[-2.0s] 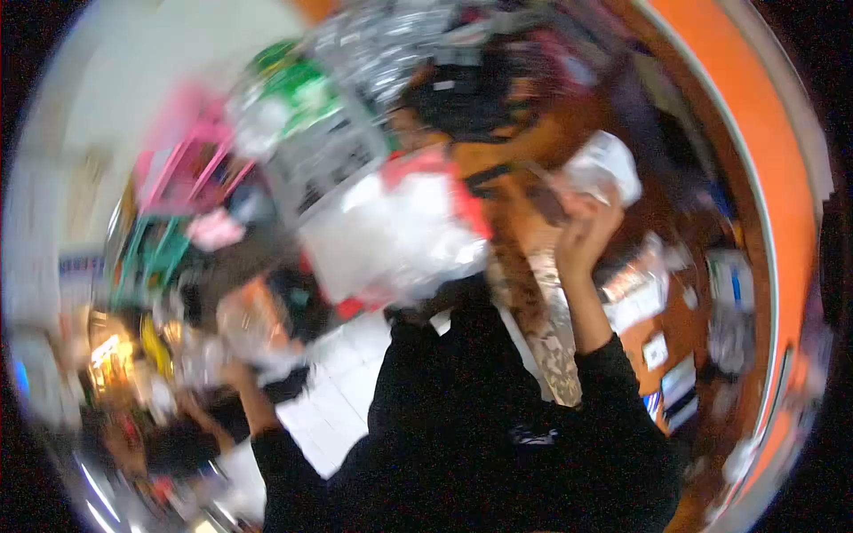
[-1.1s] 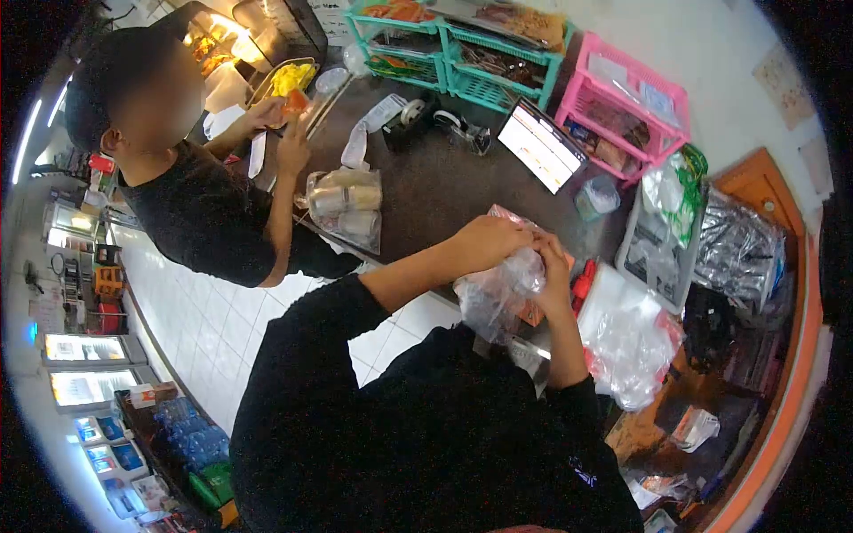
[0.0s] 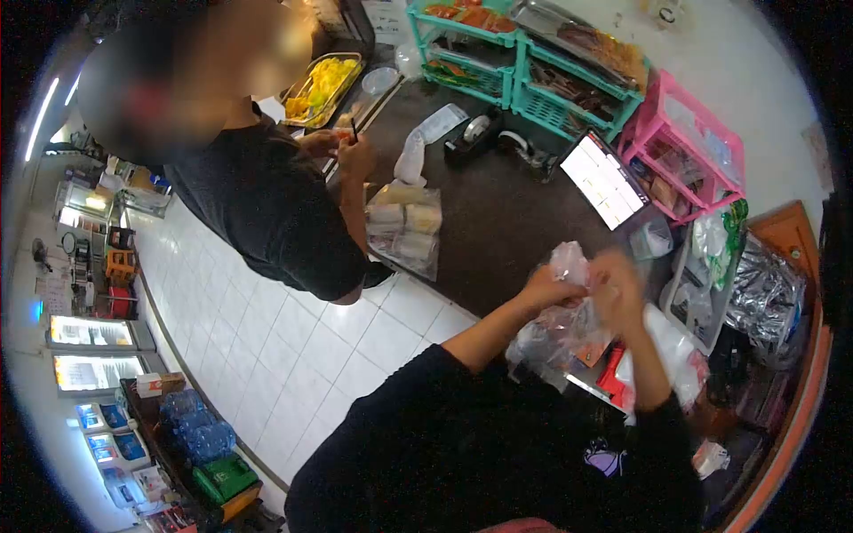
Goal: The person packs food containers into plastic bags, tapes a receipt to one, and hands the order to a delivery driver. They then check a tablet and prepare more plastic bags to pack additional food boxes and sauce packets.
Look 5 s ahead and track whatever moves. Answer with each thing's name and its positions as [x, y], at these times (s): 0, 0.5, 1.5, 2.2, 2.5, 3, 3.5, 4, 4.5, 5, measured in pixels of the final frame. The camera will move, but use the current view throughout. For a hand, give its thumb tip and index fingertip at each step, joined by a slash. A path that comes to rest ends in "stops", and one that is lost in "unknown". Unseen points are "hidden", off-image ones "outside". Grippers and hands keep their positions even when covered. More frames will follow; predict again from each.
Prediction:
clear bag with orange food box: [566, 333] [577, 310] [572, 310] [575, 306] [574, 307] [574, 307] [570, 313] [556, 298] stops
left hand: [587, 289]/[582, 278] [587, 294]/[582, 284] [587, 304]/[584, 294] [584, 303]/[581, 296] [583, 305]/[580, 296] [584, 307]/[581, 298] [581, 304]/[583, 291] [428, 248]/[403, 242] [393, 240]/[363, 251] [462, 163]/[447, 141]
right hand: [596, 275]/[592, 268] [601, 298]/[605, 298] [601, 307]/[604, 301] [598, 317]/[602, 305] [599, 315]/[604, 305] [599, 314]/[602, 305] [591, 321]/[596, 321] [604, 299]/[606, 300] [514, 192]/[513, 196] [514, 194]/[510, 198]

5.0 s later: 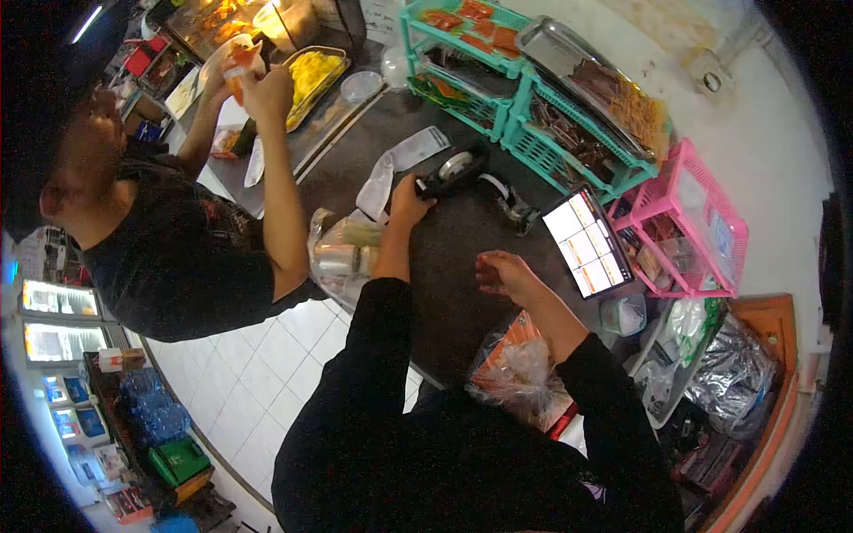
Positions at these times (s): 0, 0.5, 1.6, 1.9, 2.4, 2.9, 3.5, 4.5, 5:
orange sauce packets: hidden hidden hidden hidden outside hidden hidden [223, 76] hidden
orange sauce packets: hidden hidden hidden hidden [443, 16] [443, 16] [443, 16] outside [373, 22]
left hand: [435, 202]/[422, 175] [472, 229]/[463, 207] [462, 17]/[460, 15] [461, 6]/[450, 1] outside [439, 0]/outside [419, 25]/[413, 19] outside [362, 37]/[368, 37]
right hand: [484, 255]/[479, 257] [465, 185]/[470, 203] [476, 231]/[481, 247] [473, 229]/[478, 247] [472, 232]/[474, 246] [473, 229]/[476, 246] [473, 233]/[477, 247] stops

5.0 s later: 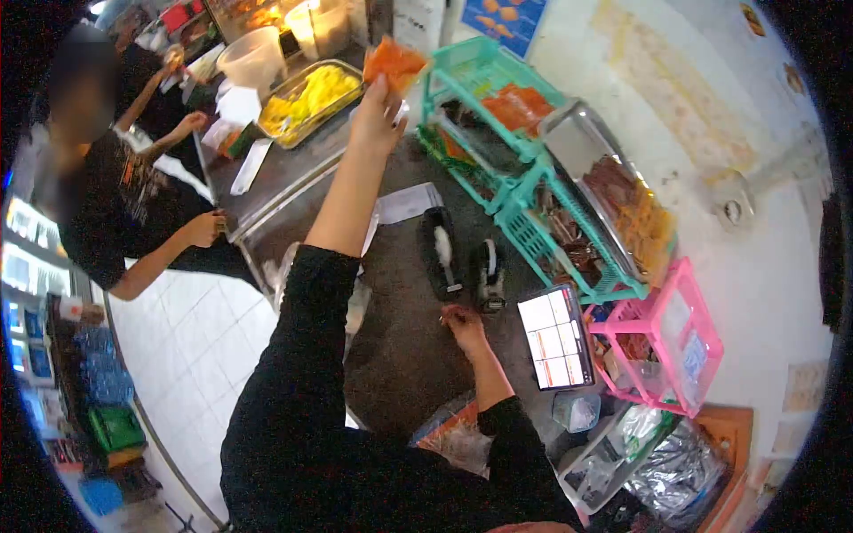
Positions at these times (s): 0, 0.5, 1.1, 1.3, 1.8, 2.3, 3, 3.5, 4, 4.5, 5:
clear bag of drink cups: [355, 304] [355, 304] [355, 304] [328, 328] [379, 417] [396, 391] stops
long printed receipt: hidden hidden hidden [325, 274] [325, 274] [325, 274] [325, 274] [320, 290] outside [464, 493] [472, 495]
orange sauce packets: [395, 64] [348, 177] stops
strip of clear tape: hidden hidden hidden hidden hidden hidden hidden hidden hidden [514, 522] [524, 470]
left hand: [378, 80]/[385, 79] [374, 214]/[384, 213] [284, 271]/[287, 279] [271, 293]/[284, 298] [356, 390]/[371, 400] [367, 346]/[379, 347] [366, 212]/[347, 207] [336, 283]/[323, 267] outside/[482, 523] [434, 492]/[429, 480] [410, 493]/[409, 483]
right hand: [442, 311]/[444, 319] [444, 309]/[446, 323] [542, 442]/[526, 438] [580, 520]/[556, 524] outside outside [566, 519]/[549, 523] [574, 518]/[556, 515] outside [508, 532]/[509, 530] [515, 479]/[541, 465]

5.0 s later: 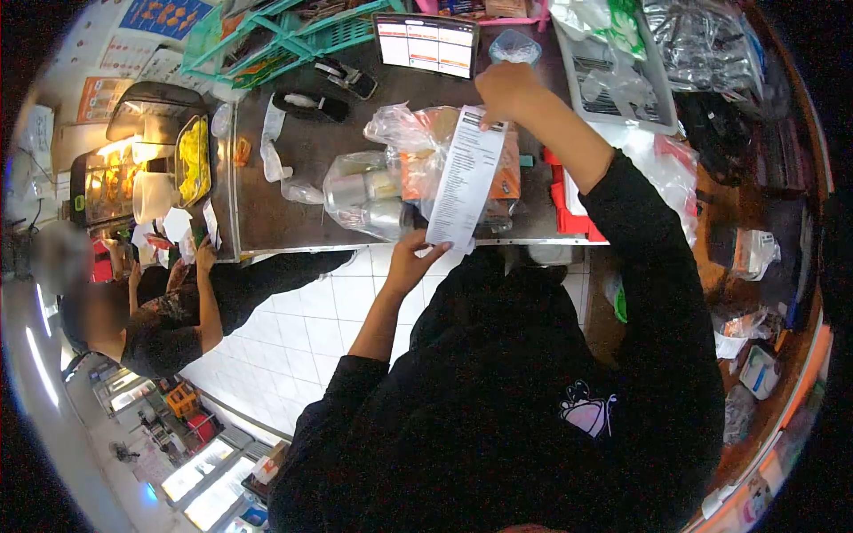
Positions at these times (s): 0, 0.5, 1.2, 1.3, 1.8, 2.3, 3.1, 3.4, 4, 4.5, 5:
clear bag of drink cups: [364, 195] [364, 195] [364, 195] [364, 195] [364, 195] [364, 195] [364, 195] [364, 195] [364, 195] [364, 195] [342, 187]
long printed receipt: [465, 180] [459, 182] [473, 157] [473, 157] [473, 157] [473, 157] [473, 157] [473, 157] [473, 157] [473, 157] [465, 155]
strip of clear tape: hidden hidden hidden hidden [343, 110] [344, 89] [458, 198] [460, 195] hidden hidden hidden
left hand: [446, 244]/[440, 239] [436, 238]/[434, 236] [310, 125]/[322, 120] [319, 123]/[330, 116] [316, 110]/[329, 105] [313, 86]/[319, 87] [429, 199]/[428, 200] [432, 193]/[427, 198] [405, 200]/[395, 198] [320, 210]/[312, 203] [296, 187]/[307, 182]
right hand: [488, 131]/[495, 100] [485, 136]/[485, 109] [350, 78]/[355, 79] [322, 91]/[331, 92] [349, 110]/[367, 113] [363, 89]/[381, 87] [488, 202]/[502, 205] [490, 201]/[508, 203] [526, 199]/[536, 193] [519, 145]/[517, 130] [411, 161]/[401, 145]

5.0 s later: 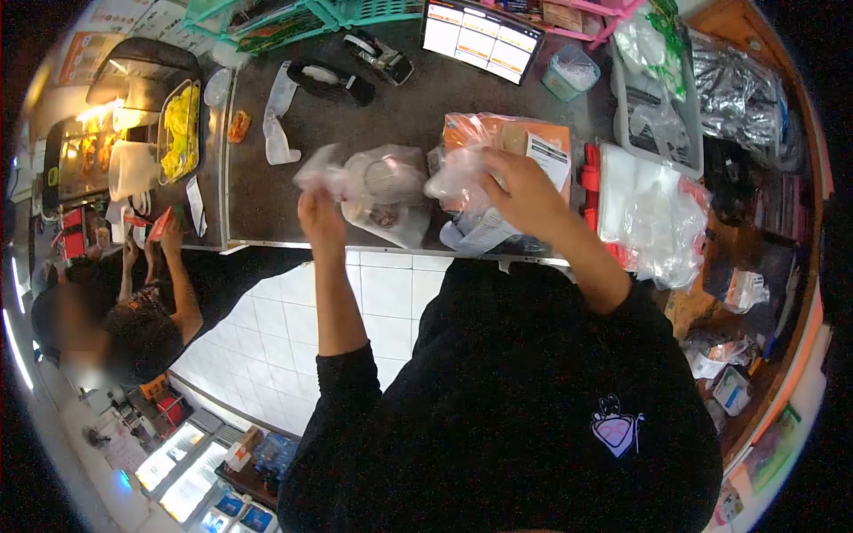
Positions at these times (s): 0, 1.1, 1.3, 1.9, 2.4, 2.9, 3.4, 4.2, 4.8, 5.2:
clear bag with orange food box: [500, 173] [497, 159] [492, 156] [484, 155] [489, 153] [504, 179] [769, 415] hidden hidden hidden
clear bag of drink cups: [384, 192] [381, 173] [379, 171] [380, 171] [381, 171] [392, 171] [567, 252] hidden hidden hidden
long printed receipt: [533, 180] [505, 169] [493, 163] [484, 163] [489, 161] [491, 230] [724, 351] hidden hidden hidden
left hand: [324, 184]/[336, 179] [459, 175]/[444, 160] [456, 172]/[442, 158] [457, 177]/[443, 155] [455, 181]/[442, 161] [400, 188]/[410, 165] [477, 100]/[483, 77] unknown
right hand: [484, 180]/[473, 159] [471, 49]/[452, 27] [467, 48]/[452, 29] [456, 54]/[447, 34] [490, 101]/[473, 82] [516, 166]/[506, 168] unknown

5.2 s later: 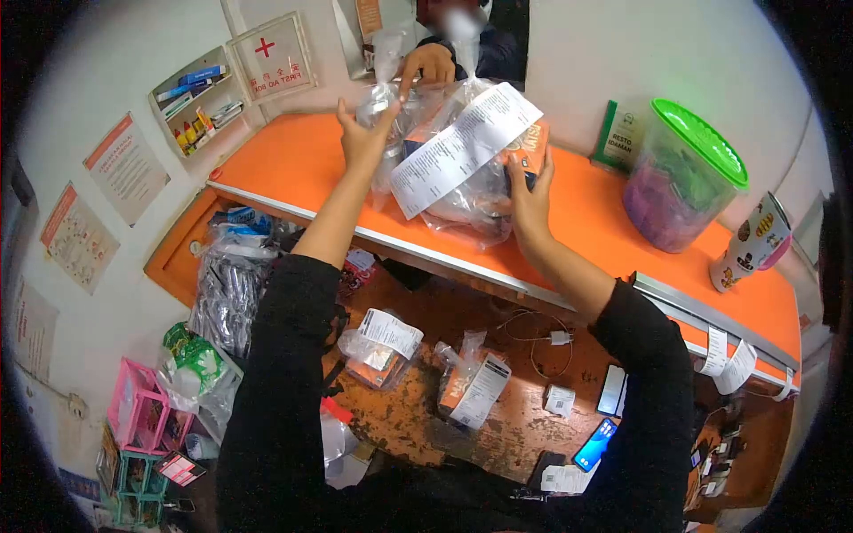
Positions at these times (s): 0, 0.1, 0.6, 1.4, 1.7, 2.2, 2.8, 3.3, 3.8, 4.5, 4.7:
clear bag with orange food box: [473, 160] [470, 156] [454, 139] [485, 142] [504, 138] [504, 138] hidden hidden hidden hidden hidden
clear bag of drink cups: [385, 133] [387, 128] [385, 113] [400, 106] [400, 106] hidden hidden hidden hidden hidden hidden
long printed receipt: [464, 151] [457, 145] [440, 126] [454, 135] [478, 141] [478, 141] hidden hidden hidden hidden hidden
smartphone with blue screen: [596, 444] [596, 444] [596, 444] [596, 444] [596, 444] [596, 444] [616, 445] [615, 467] outside hidden hidden
empty clear plastic bag: hidden hidden hidden hidden hidden hidden hidden hidden [292, 479] [285, 460] [292, 472]
left hand: [396, 106]/[344, 99] [399, 122]/[355, 107] [381, 119]/[353, 103] [366, 117]/[349, 117] [350, 148]/[347, 139] [581, 461]/[581, 440] [613, 461]/[616, 426] [594, 490]/[595, 463] outside outside [270, 480]/[257, 471]
right hand: [512, 157]/[542, 149] [504, 153]/[539, 145] [479, 144]/[513, 131] [484, 169]/[527, 161] [503, 463]/[504, 447] [590, 484]/[614, 476] [591, 475]/[625, 448] [602, 480]/[623, 454] [319, 506]/[311, 500] [270, 464]/[268, 461] [257, 459]/[259, 457]

